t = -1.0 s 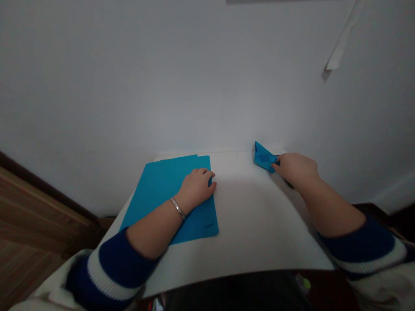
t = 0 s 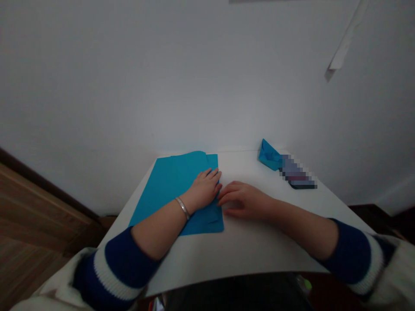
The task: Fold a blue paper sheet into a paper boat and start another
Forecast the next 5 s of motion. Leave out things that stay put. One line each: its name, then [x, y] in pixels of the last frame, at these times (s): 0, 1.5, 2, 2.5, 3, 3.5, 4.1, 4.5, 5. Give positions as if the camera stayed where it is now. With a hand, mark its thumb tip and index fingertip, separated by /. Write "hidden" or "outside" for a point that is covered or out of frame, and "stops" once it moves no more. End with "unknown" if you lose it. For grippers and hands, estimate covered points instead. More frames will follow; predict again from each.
blue paper sheet: [179, 181] [232, 178] [231, 179] [240, 190] [239, 189] [239, 192] stops
left hand: [220, 185]/[221, 173] [211, 176]/[215, 171] [208, 187]/[206, 171] [199, 163]/[206, 161] [212, 163]/[216, 170] [220, 188]/[214, 174] stops
right hand: [226, 212]/[219, 207] [257, 169]/[254, 170] [259, 168]/[257, 169] [257, 173]/[257, 174] [260, 172]/[260, 174] [250, 174]/[256, 171] [249, 177]/[251, 174] [246, 180]/[247, 174] [244, 184]/[245, 180]

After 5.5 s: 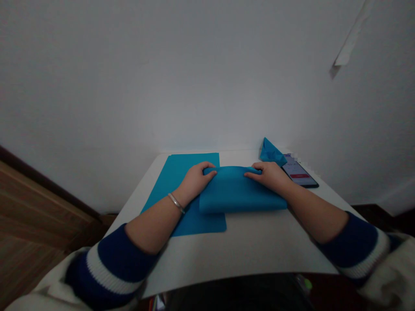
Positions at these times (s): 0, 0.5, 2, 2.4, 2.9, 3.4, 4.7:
left hand: [216, 171]/[215, 168] [213, 170]/[214, 164] [207, 164]/[210, 161] [208, 165]/[211, 161] [209, 166]/[212, 161] [207, 171]/[211, 171] [204, 166]/[210, 164]
right hand: [246, 174]/[251, 175] [249, 171]/[248, 171] [253, 166]/[251, 160] [253, 165]/[252, 162] [256, 161]/[254, 159] [252, 168]/[249, 169] [250, 169]/[247, 167]

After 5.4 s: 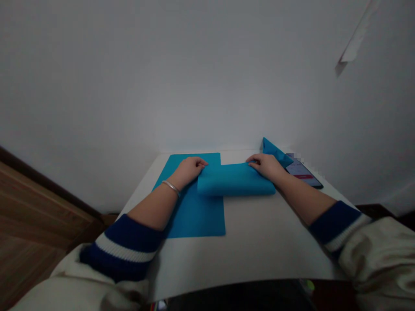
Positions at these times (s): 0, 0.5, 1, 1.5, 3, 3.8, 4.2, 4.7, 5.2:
left hand: [202, 166]/[206, 166] [203, 166]/[210, 166] [215, 176]/[211, 169] [220, 186]/[211, 170] [227, 192]/[222, 167] [226, 197]/[220, 166] [219, 199]/[219, 168] [203, 202]/[208, 170] [212, 202]/[219, 173]
right hand: [250, 164]/[246, 162] [250, 162]/[246, 161] [248, 164]/[246, 163] [243, 172]/[244, 165] [230, 190]/[234, 168] [234, 196]/[234, 165] [243, 197]/[239, 168] [255, 195]/[251, 172] [249, 193]/[250, 175]

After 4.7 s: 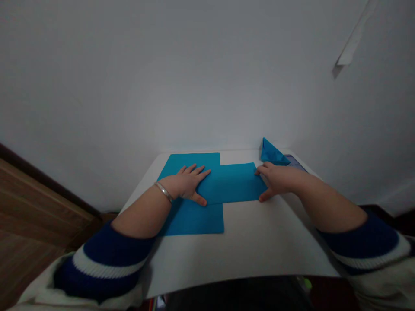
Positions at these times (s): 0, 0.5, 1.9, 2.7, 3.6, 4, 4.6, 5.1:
blue paper sheet: [231, 183] [231, 180] [228, 164] [228, 165] [226, 159] [225, 165] stops
left hand: [204, 207]/[209, 171] [214, 208]/[221, 175] [220, 177]/[215, 181] [221, 175]/[217, 179] [223, 175]/[224, 176] [212, 174]/[213, 176] [190, 177]/[192, 178] [210, 176]/[212, 174]
right hand: [261, 200]/[255, 175] [254, 198]/[255, 177] [244, 174]/[244, 177] [246, 168]/[245, 165] [234, 175]/[233, 178] [243, 174]/[238, 174] [255, 171]/[257, 172] [242, 172]/[244, 175]

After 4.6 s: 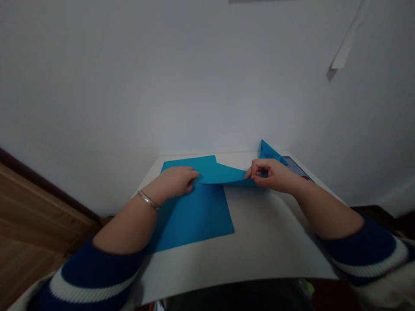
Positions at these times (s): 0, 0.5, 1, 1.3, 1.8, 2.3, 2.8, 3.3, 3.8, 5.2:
blue paper sheet: [222, 175] [223, 172] [223, 171] [219, 168] [231, 184] [229, 180] [227, 181] [228, 182] [227, 179] [228, 178]
left hand: [191, 183]/[192, 185] [210, 183]/[212, 180] [206, 174]/[205, 178] [210, 169]/[211, 167] [224, 189]/[222, 189] [216, 174]/[212, 180] [214, 175]/[216, 167] [214, 172]/[215, 163] [209, 166]/[210, 157] [204, 165]/[209, 161]
right hand: [254, 178]/[256, 180] [241, 179]/[243, 182] [249, 184]/[249, 185] [236, 186]/[233, 187] [230, 182]/[233, 182] [238, 175]/[237, 176] [233, 177]/[232, 162] [237, 172]/[238, 160] [242, 167]/[240, 161] [242, 165]/[241, 161]

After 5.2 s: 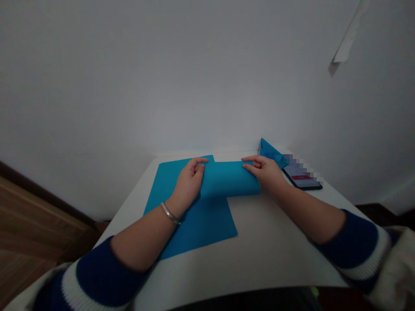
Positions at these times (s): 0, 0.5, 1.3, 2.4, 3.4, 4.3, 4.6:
blue paper sheet: [228, 180] [231, 190] [232, 189] [230, 190] stops
left hand: [204, 166]/[208, 162] [206, 179]/[213, 178] [209, 177]/[216, 178] [209, 179]/[213, 179] [212, 201]/[221, 183] [223, 190]/[226, 180] [224, 192]/[224, 178]
right hand: [243, 165]/[241, 162] [243, 176]/[240, 174] [244, 175]/[240, 173] [233, 182]/[230, 181] [238, 191]/[233, 181] [232, 188]/[229, 178] [232, 188]/[229, 179]

